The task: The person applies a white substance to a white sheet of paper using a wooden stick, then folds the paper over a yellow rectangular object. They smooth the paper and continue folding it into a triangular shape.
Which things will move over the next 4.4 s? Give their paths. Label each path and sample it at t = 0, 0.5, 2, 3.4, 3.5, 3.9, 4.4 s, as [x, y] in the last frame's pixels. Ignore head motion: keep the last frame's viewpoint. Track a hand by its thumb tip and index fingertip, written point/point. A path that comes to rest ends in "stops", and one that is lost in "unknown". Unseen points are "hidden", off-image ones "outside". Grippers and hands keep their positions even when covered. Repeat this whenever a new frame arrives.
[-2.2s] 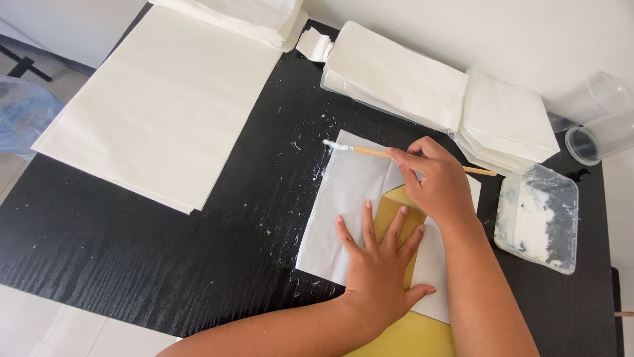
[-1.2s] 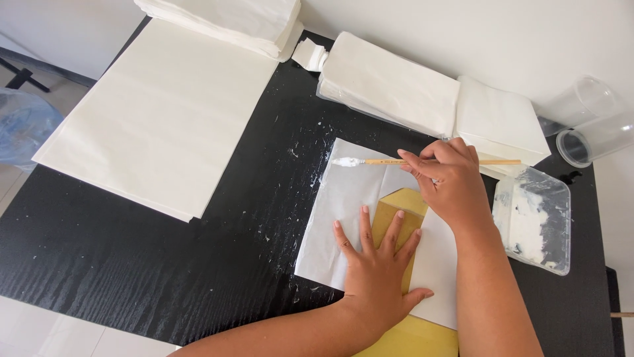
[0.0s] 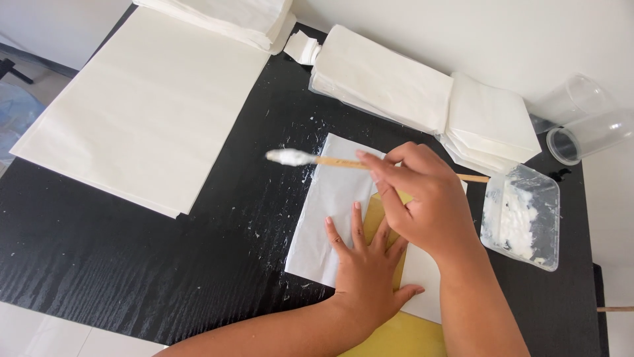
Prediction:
wooden glue stick: [378, 167] [419, 158] [421, 147] [404, 147] [403, 147] [407, 149] [407, 150]
right hand: [388, 169]/[364, 151] [405, 161]/[386, 154] [408, 149]/[391, 138] [408, 152]/[390, 139] [406, 152]/[389, 139] [414, 156]/[391, 135] [406, 153]/[388, 136]

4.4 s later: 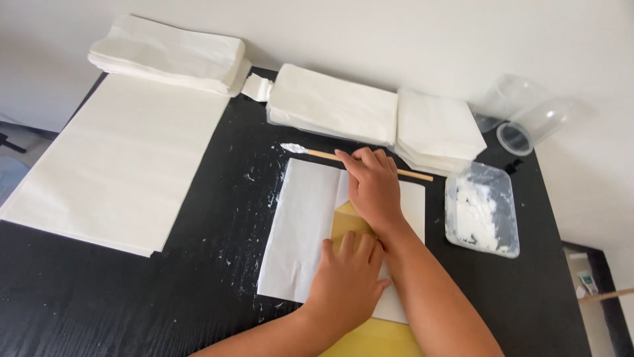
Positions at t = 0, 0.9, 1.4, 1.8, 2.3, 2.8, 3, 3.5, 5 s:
wooden glue stick: [357, 163] [376, 160] [378, 158] [362, 164] [360, 167] [360, 170] [360, 170] [360, 169] [539, 192]
right hand: [357, 166]/[336, 152] [348, 161]/[339, 157] [351, 159]/[340, 153] [342, 165]/[332, 159] [337, 167]/[329, 160] [344, 168]/[333, 168] [347, 170]/[334, 168] [347, 169]/[334, 166] [544, 201]/[537, 194]

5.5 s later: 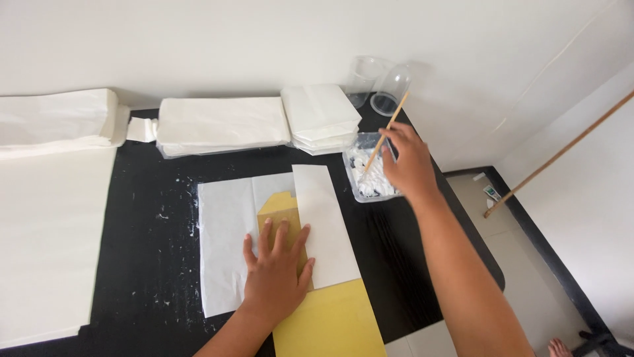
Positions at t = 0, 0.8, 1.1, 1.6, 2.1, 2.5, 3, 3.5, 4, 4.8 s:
white paper sheet: [275, 236] [275, 236] [275, 236] [275, 235] [275, 234] [274, 236] [275, 235] [280, 237] [295, 231] [303, 228]
left hand: [311, 260]/[306, 228] [278, 223]/[263, 200] [254, 193]/[241, 182] [254, 187]/[243, 179] [252, 187]/[245, 179] [248, 181]/[239, 178] [227, 212]/[204, 191] [261, 290]/[180, 264] [278, 280]/[271, 248] [294, 285]/[290, 246]
right hand: [385, 148]/[380, 131] [305, 220]/[299, 196] [305, 220]/[299, 196] [305, 220]/[299, 196] [305, 220]/[299, 196] [305, 220]/[298, 197] [305, 220]/[300, 197] [307, 220]/[301, 194] [310, 218]/[303, 192] [324, 220]/[309, 188]

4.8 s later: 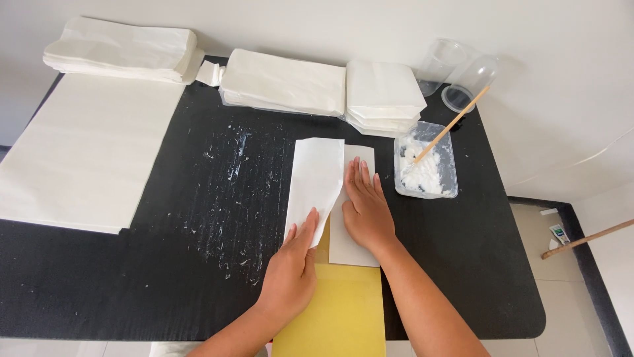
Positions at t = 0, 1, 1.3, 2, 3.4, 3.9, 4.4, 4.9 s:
white paper sheet: [332, 201] [334, 203] [334, 200] [331, 207] [332, 207] [309, 188] stops
left hand: [307, 251]/[314, 213] [345, 284]/[346, 239] [345, 235]/[349, 209] [348, 187]/[346, 162] unknown
right hand: [354, 199]/[348, 163] [347, 188]/[351, 162] [349, 188]/[348, 164] [350, 190]/[350, 167] [349, 189]/[349, 166] [324, 174]/[326, 151] [331, 173]/[329, 151] [331, 172]/[329, 150]

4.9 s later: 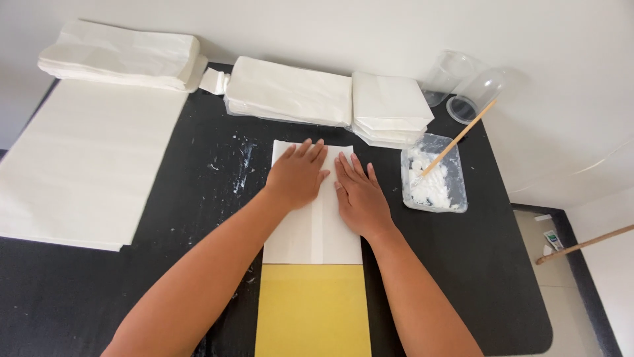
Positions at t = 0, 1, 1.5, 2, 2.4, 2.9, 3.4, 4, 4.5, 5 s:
left hand: [328, 173]/[327, 152] [328, 171]/[327, 150] [328, 290]/[330, 252] [327, 186]/[326, 162] [314, 289]/[307, 280] [295, 178]/[293, 162] [292, 175]/[284, 161] [292, 172]/[282, 162] [291, 171]/[283, 159] [296, 176]/[286, 160]

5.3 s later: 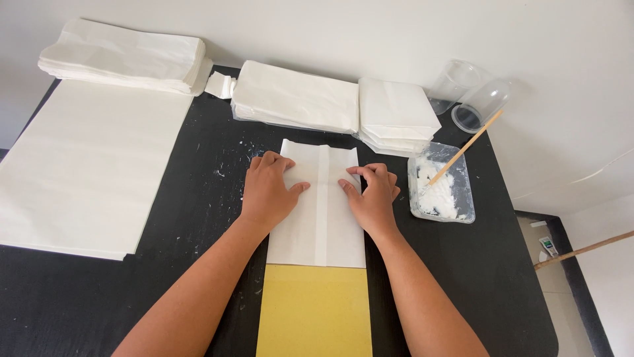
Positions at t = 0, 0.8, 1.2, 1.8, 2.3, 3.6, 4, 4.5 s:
left hand: [303, 184]/[290, 167] [301, 185]/[310, 172] [312, 215]/[323, 199] [335, 214]/[334, 200] [325, 222]/[330, 190] [330, 226]/[329, 211] [330, 229]/[326, 193] [325, 252]/[321, 211]
right hand: [342, 181]/[348, 175] [346, 190]/[340, 176] [345, 202]/[335, 179] [345, 199]/[338, 175] [341, 196]/[339, 173] [335, 190]/[340, 173] [333, 192]/[340, 173] [320, 201]/[339, 175]

